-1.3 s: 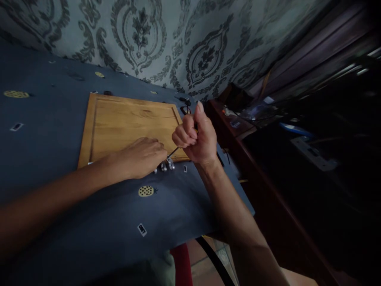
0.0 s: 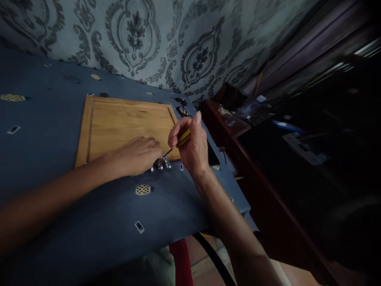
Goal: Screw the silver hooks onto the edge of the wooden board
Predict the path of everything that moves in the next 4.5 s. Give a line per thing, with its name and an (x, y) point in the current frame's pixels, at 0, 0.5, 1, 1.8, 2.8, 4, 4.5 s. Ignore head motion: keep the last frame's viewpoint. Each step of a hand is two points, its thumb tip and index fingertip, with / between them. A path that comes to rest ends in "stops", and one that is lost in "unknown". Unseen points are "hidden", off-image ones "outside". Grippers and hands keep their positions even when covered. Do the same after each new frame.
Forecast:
yellow and black screwdriver: (181, 140) (183, 134) (179, 137) (179, 138) (180, 142) (176, 145) (175, 147)
left hand: (155, 157)/(157, 166) (157, 136)/(162, 145) (187, 125)/(188, 129) (187, 127)/(187, 127) (189, 130)/(186, 135) (210, 110)/(207, 124) (205, 115)/(207, 122)
right hand: (195, 109)/(175, 136) (192, 122)/(179, 103) unknown

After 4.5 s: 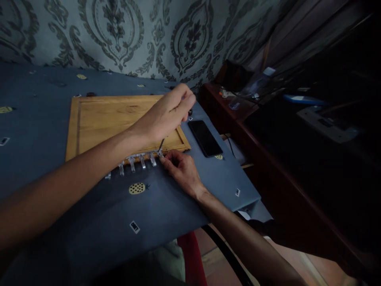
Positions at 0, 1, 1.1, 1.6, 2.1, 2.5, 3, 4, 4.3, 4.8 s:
yellow and black screwdriver: (163, 141) (162, 142) (160, 145) (162, 134) (158, 146) (164, 135) (146, 123) (80, 82) (71, 106) (71, 100)
left hand: (192, 100)/(194, 108) (194, 95)/(194, 107) (190, 94)/(192, 106) (198, 92)/(194, 111) (194, 87)/(188, 110) (204, 101)/(196, 122) (198, 87)/(190, 115) (68, 46)/(77, 18) (76, 87)/(81, 81) (81, 104)/(85, 97)

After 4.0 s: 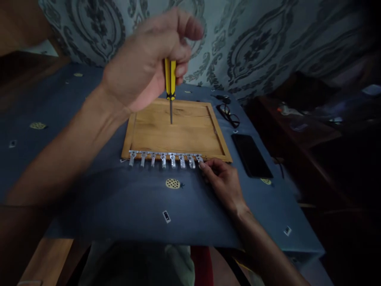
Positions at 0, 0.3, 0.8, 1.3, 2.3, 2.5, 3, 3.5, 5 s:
yellow and black screwdriver: (171, 86) (146, 103) (145, 98) (149, 88) (199, 82) (203, 84) (204, 90) (205, 110) (184, 142)
left hand: (172, 59)/(198, 41) (154, 88)/(161, 84) (150, 102)/(156, 97) (165, 74)/(158, 53) (214, 45)/(225, 31) (230, 83)/(224, 46) (222, 88)/(220, 71) (210, 115)/(219, 102) (198, 129)/(200, 123)

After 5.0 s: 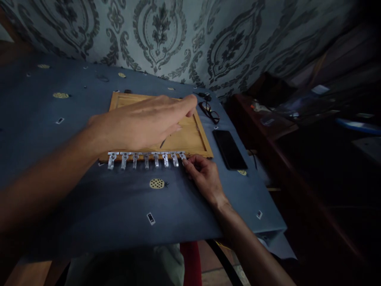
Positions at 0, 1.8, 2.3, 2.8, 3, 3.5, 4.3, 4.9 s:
yellow and black screwdriver: (164, 141) (139, 131) (179, 142) hidden hidden hidden hidden (188, 151)
left hand: (177, 126)/(180, 120) (145, 117)/(142, 114) (197, 120)/(204, 116) unknown

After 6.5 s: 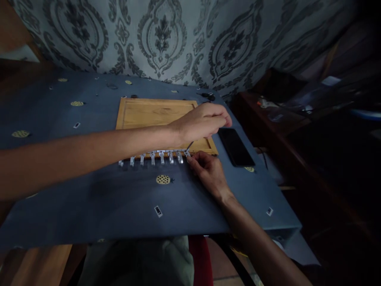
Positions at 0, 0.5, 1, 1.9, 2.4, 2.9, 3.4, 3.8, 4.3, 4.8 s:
yellow and black screwdriver: (190, 144) (196, 136) (197, 132) (197, 134) (197, 135) (195, 138) (194, 138) (200, 131) (207, 123) (199, 130)
left hand: (219, 122)/(229, 128) (223, 116)/(229, 124) (219, 109)/(224, 112) (223, 110)/(232, 117) (228, 110)/(231, 120) (238, 102)/(231, 123) (229, 108)/(222, 127) (226, 109)/(217, 125) (212, 126)/(214, 130) (243, 204)/(245, 210)

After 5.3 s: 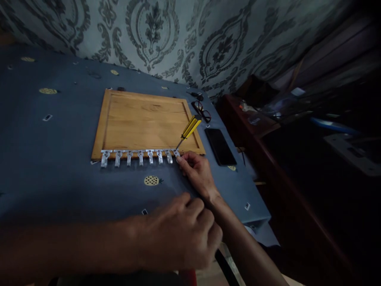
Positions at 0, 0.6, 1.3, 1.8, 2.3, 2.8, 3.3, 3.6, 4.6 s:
yellow and black screwdriver: (189, 130) (189, 130) (189, 130) (189, 130) (189, 130) (189, 130) (189, 130) (189, 130) (182, 148)
left hand: (206, 226)/(201, 228) (151, 147)/(167, 145) (151, 147)/(166, 147) (183, 243)/(177, 245) unknown

